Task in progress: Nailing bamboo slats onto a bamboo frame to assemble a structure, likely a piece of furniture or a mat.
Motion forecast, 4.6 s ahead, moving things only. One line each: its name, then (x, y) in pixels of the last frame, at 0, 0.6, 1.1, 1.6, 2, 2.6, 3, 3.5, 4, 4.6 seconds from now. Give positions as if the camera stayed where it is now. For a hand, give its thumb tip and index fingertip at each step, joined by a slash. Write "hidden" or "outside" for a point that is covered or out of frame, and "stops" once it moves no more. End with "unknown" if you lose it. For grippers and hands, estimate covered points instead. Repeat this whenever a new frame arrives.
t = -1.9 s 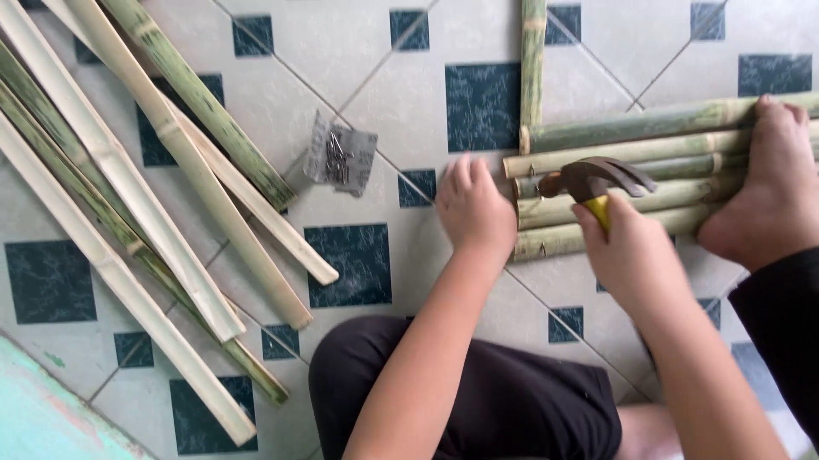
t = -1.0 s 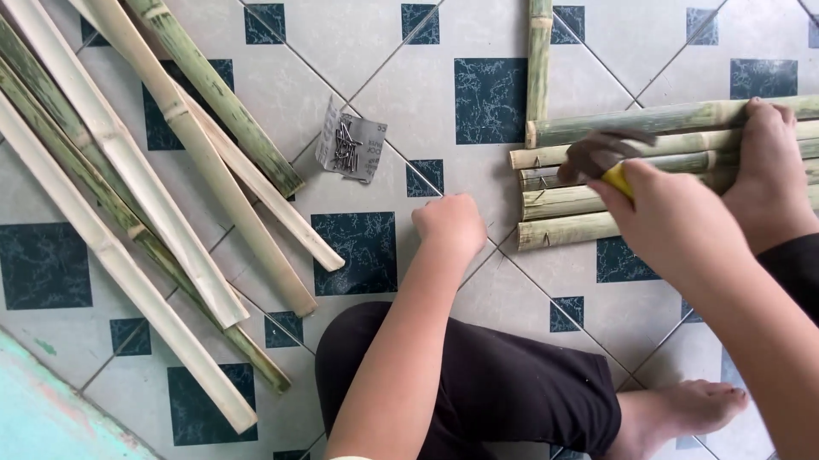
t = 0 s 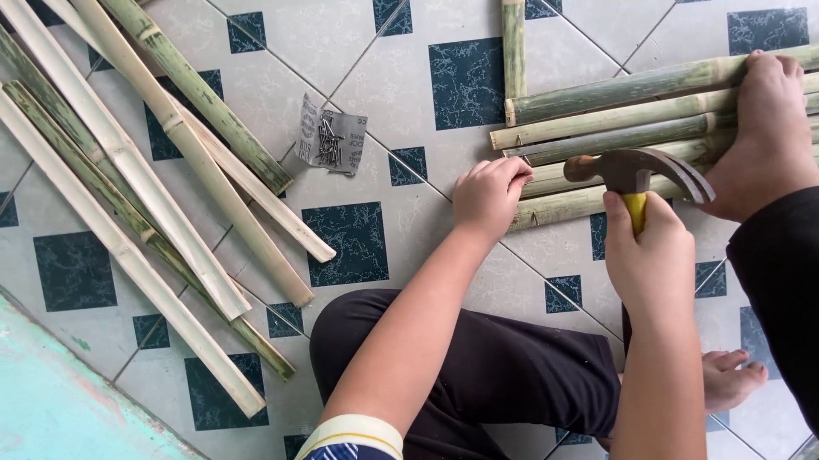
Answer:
claw hammer with yellow and black handle: (635, 207) (583, 203) (577, 182) (572, 181) (579, 186) (571, 189) (584, 184) (569, 190) (581, 183) (571, 181)
left hand: (524, 176)/(526, 178) (527, 173)/(529, 170) (523, 173)/(525, 168) (527, 177)/(525, 160) (526, 179)/(526, 157) (526, 178)/(524, 163) stops
right hand: (613, 201)/(616, 230) (566, 195)/(576, 220) (562, 185)/(585, 193) (561, 185)/(584, 196) (559, 186)/(581, 183) (555, 189)/(579, 192) (565, 185)/(584, 187) (558, 188)/(575, 195) (564, 187)/(585, 196) (565, 182)/(586, 186)

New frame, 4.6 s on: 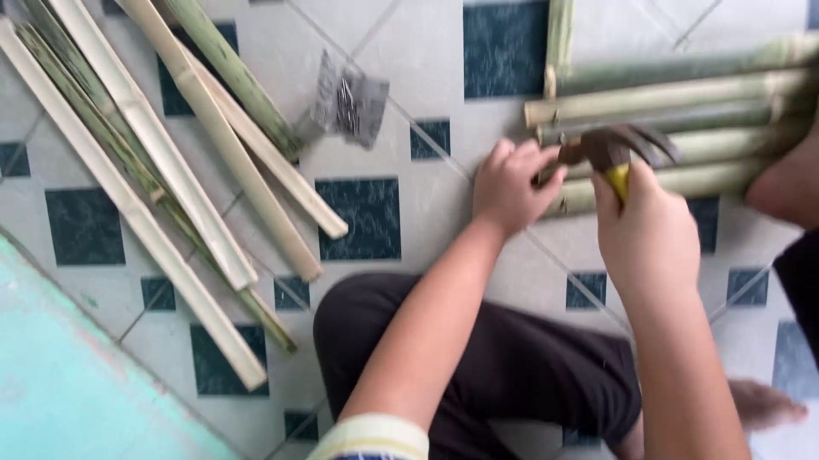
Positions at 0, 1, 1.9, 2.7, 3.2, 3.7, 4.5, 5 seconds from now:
claw hammer with yellow and black handle: (618, 180) (641, 177) (698, 147) (609, 180) (668, 188) (696, 219) (662, 261) (669, 266)
left hand: (557, 175)/(560, 158) (545, 172)/(554, 149) (457, 116)/(463, 102) (462, 105)/(470, 92) (538, 139)/(559, 123) (543, 130)/(557, 127) (547, 136)/(564, 125) (530, 158)/(534, 159)
right hand: (612, 181)/(635, 187) (618, 173)/(637, 186) (663, 142)/(693, 164) (596, 183)/(633, 198) (646, 187)/(670, 215) (679, 206)/(671, 229) (679, 219)/(649, 231) (682, 231)/(651, 231)

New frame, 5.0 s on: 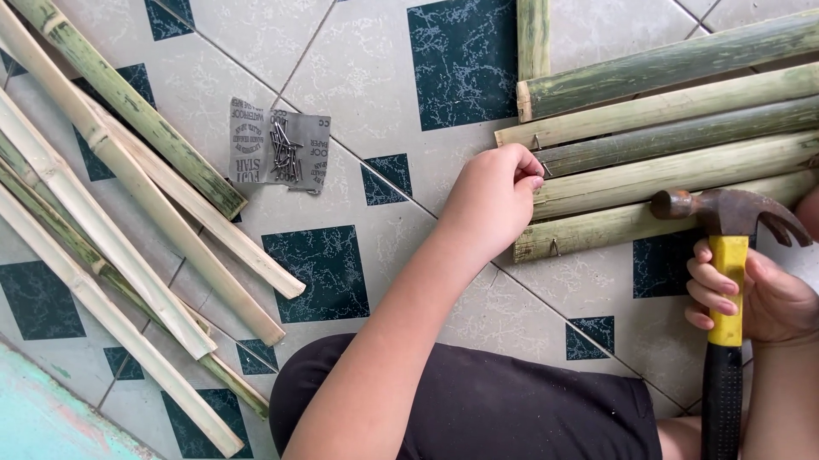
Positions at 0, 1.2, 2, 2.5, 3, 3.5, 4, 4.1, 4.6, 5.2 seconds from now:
claw hammer with yellow and black handle: (727, 304) (724, 308) (721, 308) (719, 310) (715, 303) (712, 293) (707, 279) (706, 274) (687, 225) (622, 208)
left hand: (531, 182)/(538, 182) (529, 188)/(536, 188) (514, 185)/(529, 182) (513, 190)/(537, 180) (517, 192)/(542, 174) (530, 178)/(530, 176) (546, 176)/(550, 157) (553, 174)/(546, 156) (552, 164)/(550, 154) (554, 161)/(557, 162)
right hand: (747, 259)/(703, 255) (738, 262)/(699, 250) (729, 264)/(695, 246) (728, 267)/(694, 248) (726, 261)/(690, 240) (725, 253)/(690, 231) (720, 236)/(692, 216) (717, 230)/(694, 214) (664, 227)/(665, 232) (613, 208)/(629, 225)

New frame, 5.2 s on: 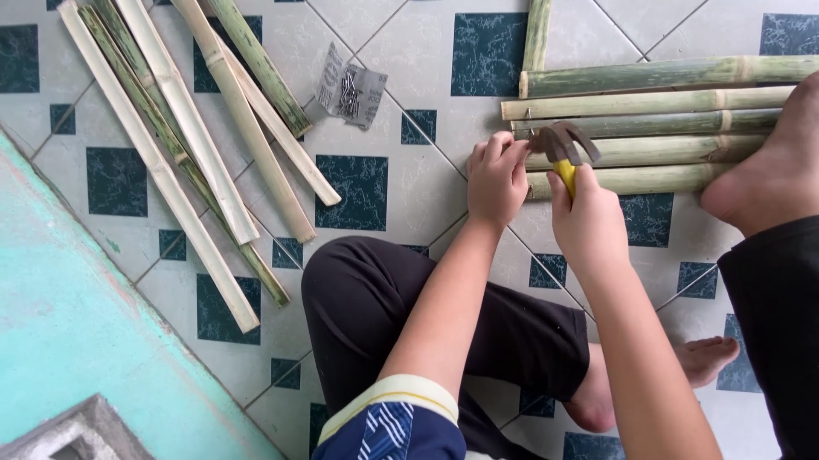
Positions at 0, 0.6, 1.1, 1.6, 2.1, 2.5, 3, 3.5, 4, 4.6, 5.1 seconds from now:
claw hammer with yellow and black handle: (566, 178) (565, 178) (562, 178) (562, 174) (567, 172) (555, 169) (546, 164) (527, 170) (538, 176) (535, 173) (533, 165)

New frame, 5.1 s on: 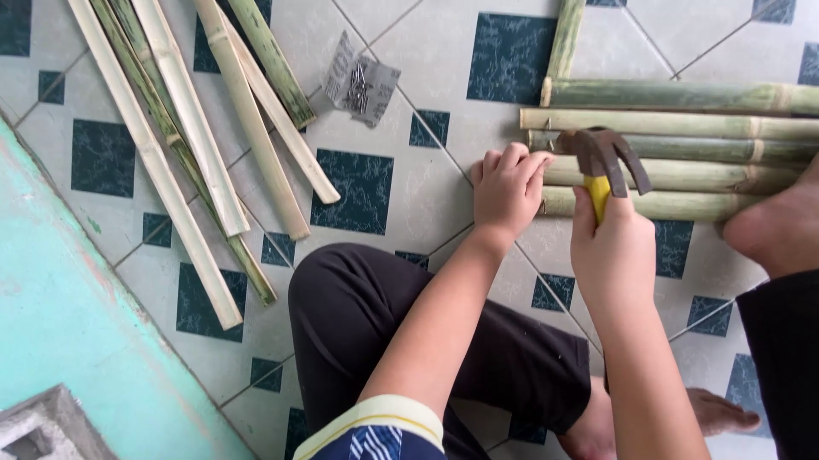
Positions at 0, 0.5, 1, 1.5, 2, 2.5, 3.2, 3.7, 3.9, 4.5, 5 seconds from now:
claw hammer with yellow and black handle: (598, 193) (590, 193) (599, 194) (626, 205) (689, 236) (691, 272) (691, 302) stops
left hand: (548, 163)/(543, 164) (549, 161)/(544, 161) (549, 160)/(544, 160) (552, 157)/(552, 154) (535, 167)/(553, 147) (604, 205)/(617, 187) (684, 308)/(700, 287) (724, 458)/(722, 448) outside/(705, 457) outside outside
right hand: (580, 190)/(594, 209) (576, 188)/(588, 212) (580, 189)/(592, 211) (587, 191)/(595, 216) (627, 209)/(640, 220) (642, 228)/(667, 226) outside outside outside outside outside

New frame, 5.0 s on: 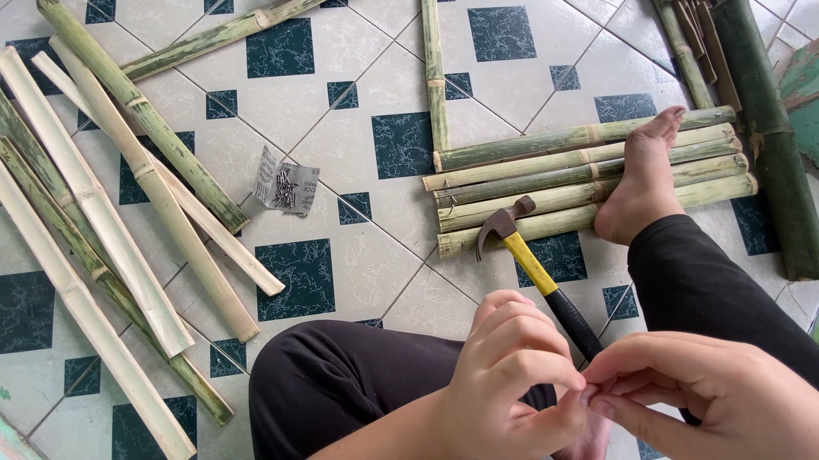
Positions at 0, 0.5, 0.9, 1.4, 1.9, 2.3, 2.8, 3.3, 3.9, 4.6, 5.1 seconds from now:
left hand: (585, 393)/(576, 386) (581, 399)/(577, 396) (580, 399)/(569, 393) (582, 403)/(573, 392) (584, 402)/(575, 394) (587, 400)/(578, 397) (578, 393)/(567, 380) (580, 380)/(556, 364) (579, 374)/(555, 362) (477, 315)/(488, 325) (412, 260)/(392, 274)
right hand: (656, 131)/(636, 134) (657, 127)/(639, 131) (659, 127)/(641, 131) (658, 127)/(642, 130) (658, 127)/(644, 131) (658, 127)/(645, 131) (655, 127)/(646, 129) (661, 118)/(653, 121) (668, 114)/(664, 115) (662, 116)/(660, 117) (650, 121)/(651, 123)

